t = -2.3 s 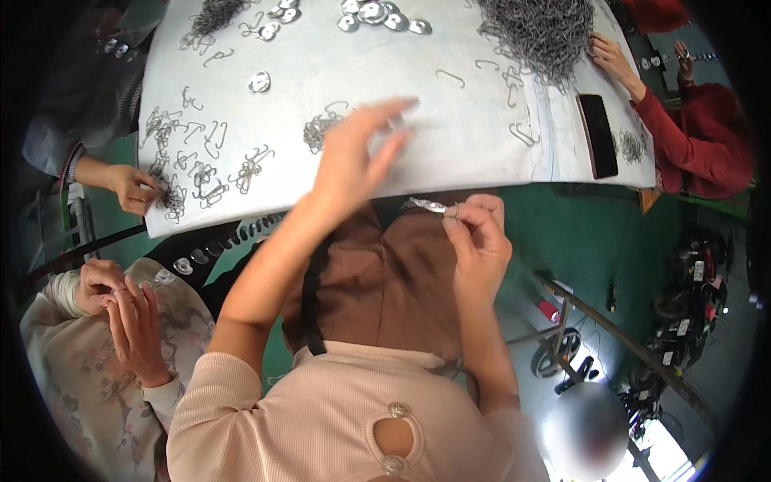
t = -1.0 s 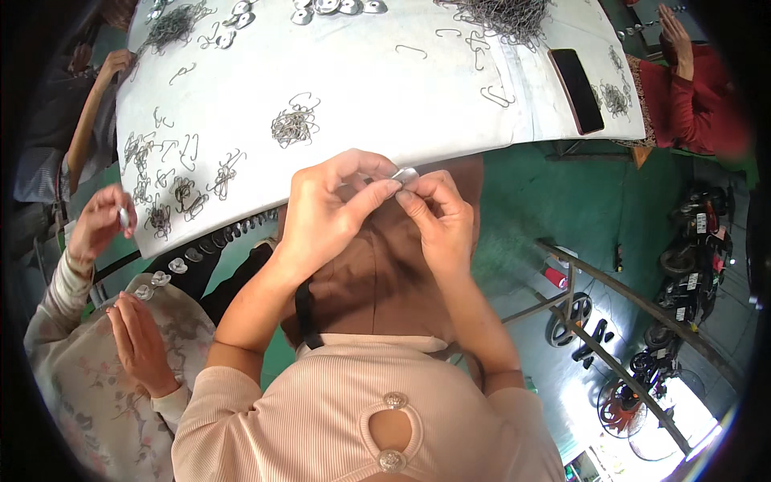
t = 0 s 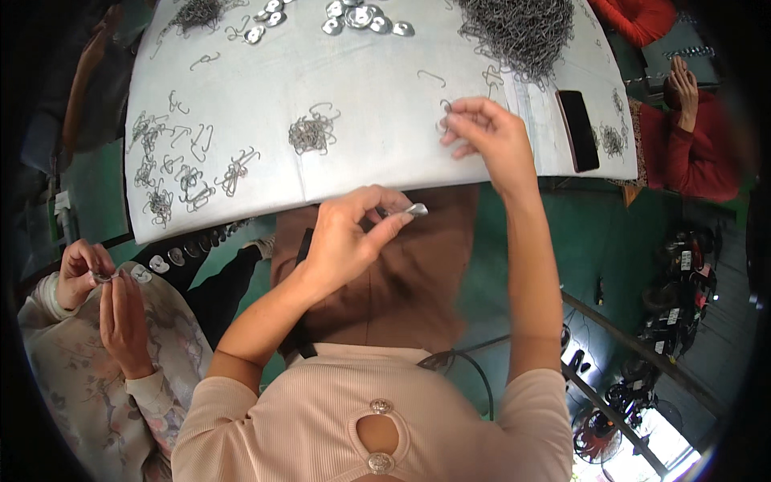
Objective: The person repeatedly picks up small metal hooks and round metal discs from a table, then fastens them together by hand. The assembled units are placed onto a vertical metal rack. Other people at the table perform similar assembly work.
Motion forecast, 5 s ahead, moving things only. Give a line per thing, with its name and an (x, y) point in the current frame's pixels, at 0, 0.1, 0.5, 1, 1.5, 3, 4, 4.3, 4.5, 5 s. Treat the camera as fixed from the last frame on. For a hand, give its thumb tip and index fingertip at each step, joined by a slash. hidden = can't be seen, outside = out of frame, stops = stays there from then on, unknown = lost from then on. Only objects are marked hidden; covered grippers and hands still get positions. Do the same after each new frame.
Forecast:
chain of metal discs and hooks: (392, 214) (388, 210) (395, 209) (408, 199) (408, 197) (393, 201) (411, 193) (410, 194) (409, 199) (414, 193)
round metal disc: (417, 210) (414, 204) (416, 205) (412, 199) (410, 196) hidden hidden hidden hidden hidden
small wire hook: (445, 117) (442, 154) (430, 189) (434, 204) (427, 202) hidden hidden hidden hidden hidden
round metal disc: hidden hidden hidden hidden (416, 159) (411, 196) (413, 192) (413, 193) (411, 199) hidden
small wire hook: (492, 87) (492, 87) (492, 87) (492, 87) (492, 87) (494, 96) (433, 198) (427, 198) (426, 202) hidden
round metal disc: (404, 29) (404, 29) (404, 29) (404, 29) (404, 29) (404, 29) (404, 29) (414, 27) (426, 34) (424, 178)
left hand: (403, 219)/(402, 207) (399, 213)/(399, 201) (401, 212)/(401, 197) (371, 19)/(364, 10) (407, 163)/(409, 159) (396, 205)/(399, 195) (402, 37)/(396, 27) (413, 31)/(406, 18) (424, 42)/(425, 30) (415, 179)/(431, 167)
right hand: (450, 116)/(448, 116) (450, 160)/(446, 158) (429, 201)/(431, 200) (422, 214)/(432, 211) (417, 210)/(424, 206) (494, 97)/(498, 95) (422, 208)/(434, 202) (418, 210)/(428, 203) (416, 212)/(427, 206) (420, 202)/(432, 198)

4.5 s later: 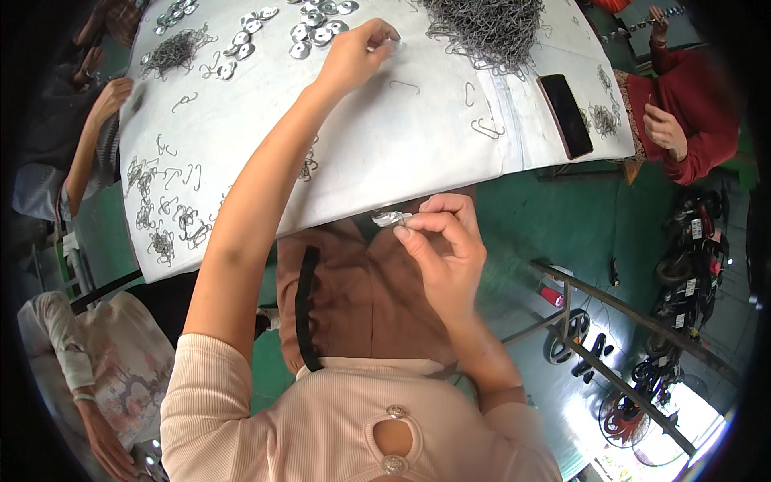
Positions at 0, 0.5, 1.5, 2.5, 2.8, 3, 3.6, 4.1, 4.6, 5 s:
chain of metal discs and hooks: (390, 218) (395, 211) (374, 220) (375, 211) (383, 212) (383, 213) (383, 205) (398, 217) (385, 207) (381, 209)
round metal disc: (392, 43) (402, 195) (387, 216) (380, 210) (388, 211) (386, 211) hidden hidden hidden hidden
small wire hook: (469, 94) (469, 94) (447, 93) (386, 208) (397, 212) (394, 209) hidden hidden hidden hidden
round metal disc: hidden hidden (295, 52) (295, 52) (303, 48) (316, 48) (389, 192) (402, 211) (389, 196) (388, 197)
left hand: (390, 52)/(390, 40) (393, 198)/(408, 183) (382, 223)/(386, 195) (341, 140)/(333, 103) (314, 51)/(291, 46) (324, 54)/(313, 40) (382, 196)/(388, 180) (396, 223)/(404, 208) (389, 212)/(395, 201) (387, 213)/(393, 201)
right hand: (399, 230)/(409, 224) (403, 219)/(415, 213) (449, 96)/(458, 97) (395, 216)/(401, 208) (396, 219)/(405, 213) (395, 218)/(403, 214) (394, 213)/(400, 209) (477, 35)/outside outside outside

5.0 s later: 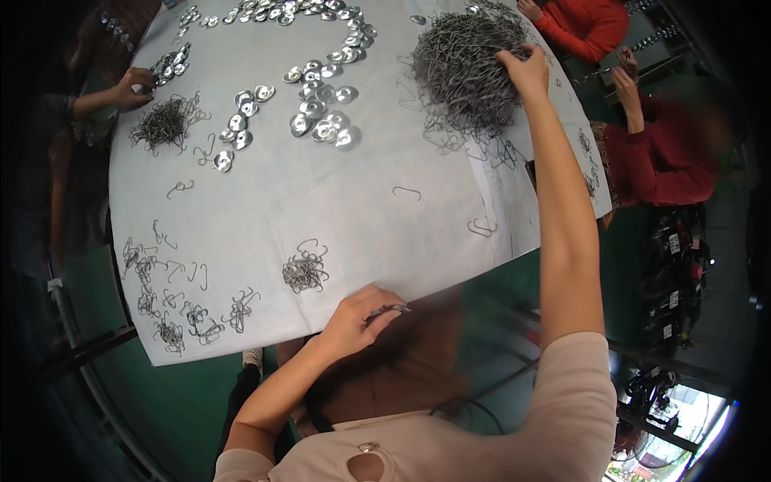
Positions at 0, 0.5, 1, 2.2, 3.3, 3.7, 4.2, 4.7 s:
chain of metal discs and hooks: (388, 310) (390, 308) (388, 305) (398, 317) (396, 321) (391, 328) stops
round metal disc: (399, 307) (398, 307) (397, 305) (406, 322) (408, 331) (399, 337) hidden hidden
small bunch of wire hooks: (502, 152) (496, 144) (398, 170) (388, 194) stops
small wire hook: hidden hidden hidden (419, 316) (403, 330) (397, 332) hidden hidden
round metal disc: hidden hidden hidden hidden (330, 157) (375, 257) (396, 317) (395, 322)
left hand: (394, 312)/(399, 303) (393, 313)/(398, 303) (393, 309)/(399, 300) (392, 323)/(397, 308) (337, 163)/(342, 149) (367, 262)/(364, 249) (387, 321)/(385, 308) (381, 328)/(379, 321)
right hand: (497, 54)/(526, 45) (498, 138)/(509, 130) (414, 168)/(412, 152) (423, 319)/(422, 315) (403, 333)/(408, 330) (398, 336)/(403, 331) (396, 329)/(404, 320) (410, 156)/(411, 151)

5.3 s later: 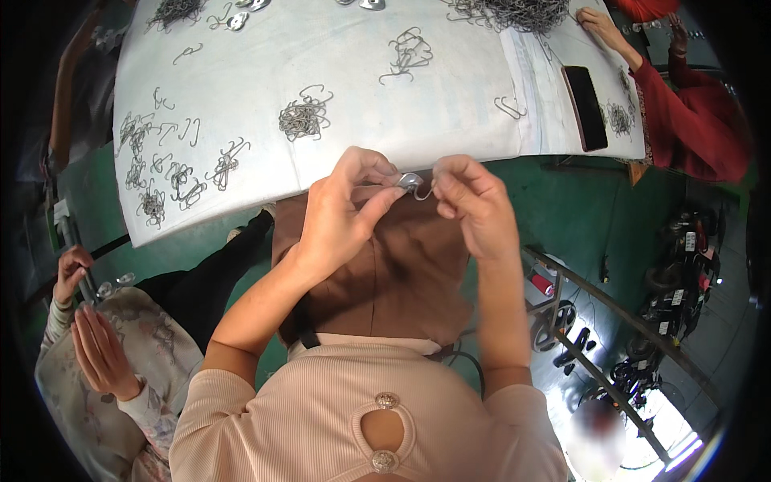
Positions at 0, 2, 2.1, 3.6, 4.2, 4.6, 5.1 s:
small wire hook: hidden hidden hidden (467, 111) (439, 165) (434, 187) (420, 197)
round metal disc: hidden hidden hidden hidden hidden (318, 3) (381, 51)
left hand: (394, 190)/(386, 169) (398, 193)/(393, 184) (399, 195)/(395, 186) (396, 188)/(392, 178) (402, 186)/(399, 175) (321, 11)/(324, 1) (363, 57)/(361, 53)
right hand: (439, 174)/(436, 173) (435, 158)/(444, 148) (439, 132)/(445, 124) (473, 103)/(481, 97) (442, 167)/(460, 160) (432, 196)/(455, 188) (422, 202)/(438, 197)

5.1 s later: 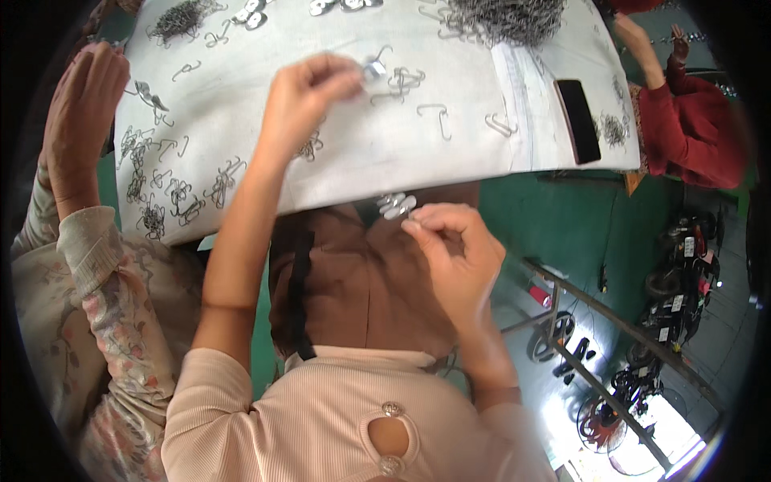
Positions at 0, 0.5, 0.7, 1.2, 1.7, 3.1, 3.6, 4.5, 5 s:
chain of metal discs and hooks: (395, 205) (405, 207) (401, 203) (403, 200) (414, 201) (390, 199) (391, 195) (426, 190) (546, 243)
round metal disc: (372, 71) (407, 200) (407, 203) (403, 201) (410, 198) hidden hidden hidden hidden
small wire hook: (443, 125) (443, 125) (443, 125) (434, 145) (426, 188) hidden hidden hidden hidden
round metal disc: hidden hidden hidden hidden hidden (402, 190) (399, 203) (435, 203) (666, 332)
small wire hook: (430, 107) (430, 107) (430, 107) (430, 107) (430, 107) (430, 107) (430, 107) (448, 201) (690, 354)
left hand: (354, 78)/(353, 73) (390, 212)/(393, 200) (388, 213)/(389, 204) (385, 212)/(384, 201) (393, 209)/(394, 199) (388, 197)/(393, 189) (386, 216)/(387, 202) (416, 212)/(417, 203) (492, 161)/(505, 144)
right hand: (411, 222)/(426, 217) (408, 218)/(422, 212) (447, 156)/(452, 154) (433, 154)/(433, 151) (415, 203)/(426, 198) (398, 213)/(408, 206) (456, 136)/(456, 127) (449, 210)/(451, 209) (676, 359)/(683, 342)

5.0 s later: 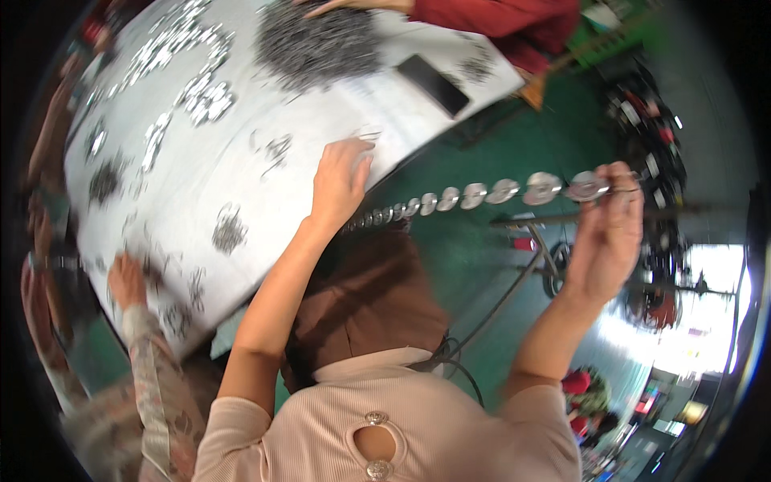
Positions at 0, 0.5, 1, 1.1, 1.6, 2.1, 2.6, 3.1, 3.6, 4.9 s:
chain of metal discs and hooks: (473, 195) (612, 290) (571, 417) (543, 454) outside outside outside stops
round metal disc: hidden hidden hidden hidden hidden hidden hidden (468, 415) (466, 415) (454, 381)
left hand: (369, 167)/(371, 147) (362, 168)/(398, 143) (357, 149)/(391, 138) (361, 151)/(394, 142) (355, 150)/(378, 139) (362, 147)/(376, 142) (359, 149)/(380, 143) (354, 143)/(374, 143) (355, 143)/(375, 141) (361, 161)/(381, 157)

